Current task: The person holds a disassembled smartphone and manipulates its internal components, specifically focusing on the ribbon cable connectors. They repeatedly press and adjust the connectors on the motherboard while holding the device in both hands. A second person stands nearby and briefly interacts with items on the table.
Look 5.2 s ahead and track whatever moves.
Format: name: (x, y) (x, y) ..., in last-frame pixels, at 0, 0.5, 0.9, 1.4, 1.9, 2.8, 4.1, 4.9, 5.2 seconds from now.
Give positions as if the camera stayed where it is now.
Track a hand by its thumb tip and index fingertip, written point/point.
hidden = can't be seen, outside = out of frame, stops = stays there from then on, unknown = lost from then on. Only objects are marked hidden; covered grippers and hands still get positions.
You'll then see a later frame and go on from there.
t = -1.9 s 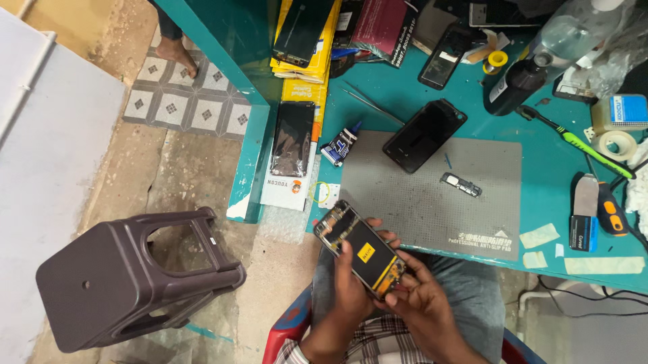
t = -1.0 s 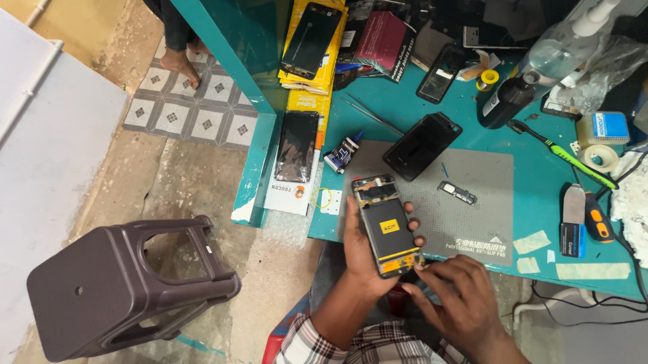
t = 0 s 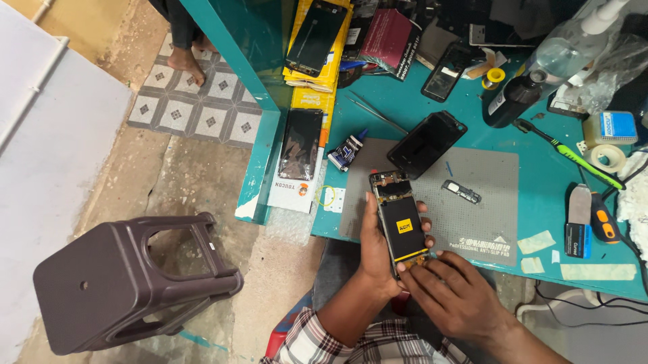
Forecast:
opened smartphone with printed screen film: (400, 223) (402, 221) (407, 223) (422, 216) (425, 218) (433, 229) stops
left hand: (363, 195)/(412, 203) (367, 194)/(418, 207) (377, 199)/(421, 215) (426, 201)/(415, 189) (418, 193)/(420, 193) (423, 191)/(425, 196) (430, 191)/(428, 195) stops
right hand: (417, 295)/(404, 271) (422, 300)/(408, 274) (424, 303)/(414, 284) (439, 244)/(440, 222) (440, 249)/(441, 229) (448, 223)/(445, 215) stops

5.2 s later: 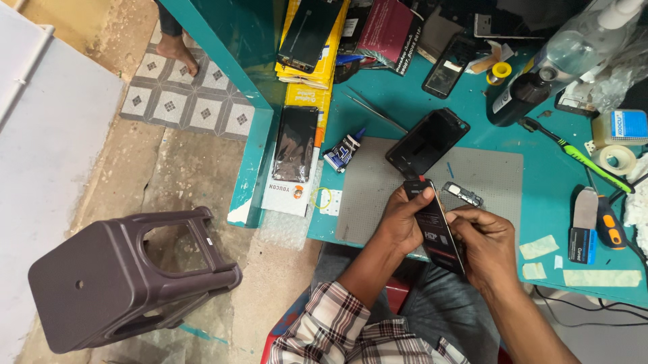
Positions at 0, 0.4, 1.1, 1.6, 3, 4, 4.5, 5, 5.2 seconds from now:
opened smartphone with printed screen film: (434, 227) (434, 227) (435, 225) (442, 203) (435, 202) stops
left hand: (430, 190)/(427, 192) (430, 190)/(427, 194) (432, 189)/(428, 189) (395, 157)/(446, 168) (403, 173)/(434, 172) (392, 166)/(435, 168) stops
right hand: (450, 220)/(449, 215) (450, 219)/(448, 214) (456, 214)/(451, 213) (450, 218)/(450, 204) (464, 205)/(448, 207) stops

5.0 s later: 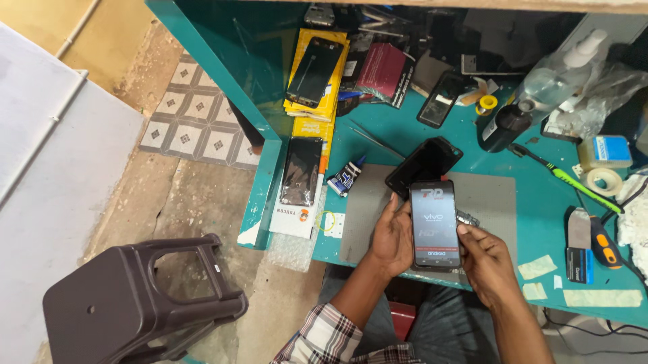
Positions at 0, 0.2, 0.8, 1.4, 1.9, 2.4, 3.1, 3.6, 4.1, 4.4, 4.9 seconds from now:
right hand: (462, 229)/(448, 228) (463, 228)/(448, 228) (461, 231)/(445, 225) (463, 230)/(449, 223) (465, 224)/(449, 222) (470, 224)/(456, 217) (466, 229)/(452, 223) stops

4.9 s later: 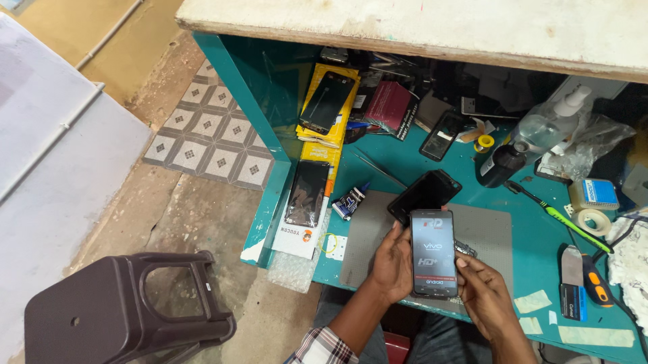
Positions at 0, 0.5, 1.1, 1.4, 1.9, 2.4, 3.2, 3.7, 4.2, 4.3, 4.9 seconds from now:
opened smartphone with printed screen film: (433, 253) (433, 251) (371, 228) (372, 235) (386, 243) stops
left hand: (395, 219)/(435, 221) (390, 220)/(433, 218) (316, 212)/(363, 194) (318, 219)/(364, 201) (336, 225)/(378, 212) (338, 226)/(383, 217) stops
right hand: (461, 261)/(445, 253) (464, 262)/(449, 253) (552, 236)/(550, 237) (524, 233)/(525, 228) (452, 227)/(460, 224) (446, 225)/(450, 224) (512, 238)/(513, 236) (514, 246)/(506, 225) (522, 248)/(510, 238) (519, 248)/(508, 240) (519, 244)/(516, 237)

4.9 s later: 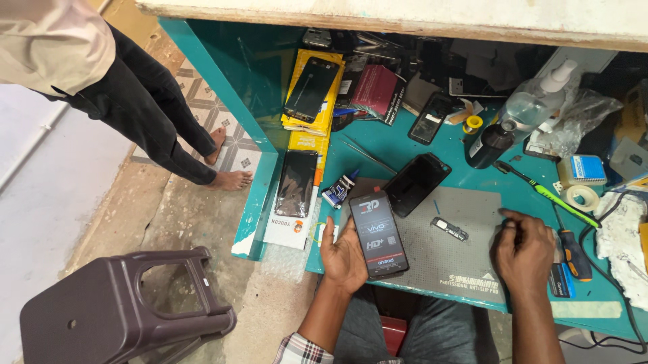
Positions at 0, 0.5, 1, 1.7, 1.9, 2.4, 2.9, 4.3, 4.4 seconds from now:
right hand: (511, 224)/(508, 216) (541, 222)/(539, 225) (523, 223)/(526, 213) (523, 223)/(522, 212) (524, 223)/(524, 213) (523, 224)/(525, 213) (521, 227)/(526, 211) (524, 230)/(520, 221) (528, 225)/(527, 222)

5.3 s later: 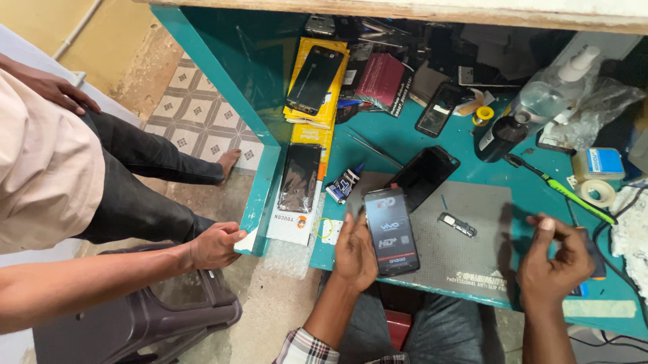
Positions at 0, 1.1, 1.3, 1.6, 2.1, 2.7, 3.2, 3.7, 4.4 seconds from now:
opened smartphone with printed screen film: (391, 232) (447, 245) (445, 244) (451, 240) (471, 232) (473, 232) (478, 229) (550, 230) (408, 241)
bubble wrap sleeve: (289, 260) (289, 260) (289, 260) (289, 260) (285, 262) (262, 237) (257, 232) (420, 247) (389, 258)
left hand: (346, 211)/(385, 199) (428, 231)/(436, 215) (429, 229)/(438, 214) (419, 243)/(412, 214) (289, 276)/(293, 257) (238, 262)/(232, 253) (235, 275)/(229, 270) (373, 262)/(387, 259) (366, 257)/(367, 221)
right hand: (543, 221)/(533, 224) (479, 250)/(449, 245) (478, 247)/(443, 239) (487, 243)/(450, 232) (503, 237)/(465, 222) (505, 237)/(466, 223) (510, 236)/(472, 219) (599, 247)/(539, 215) (415, 268)/(422, 244)

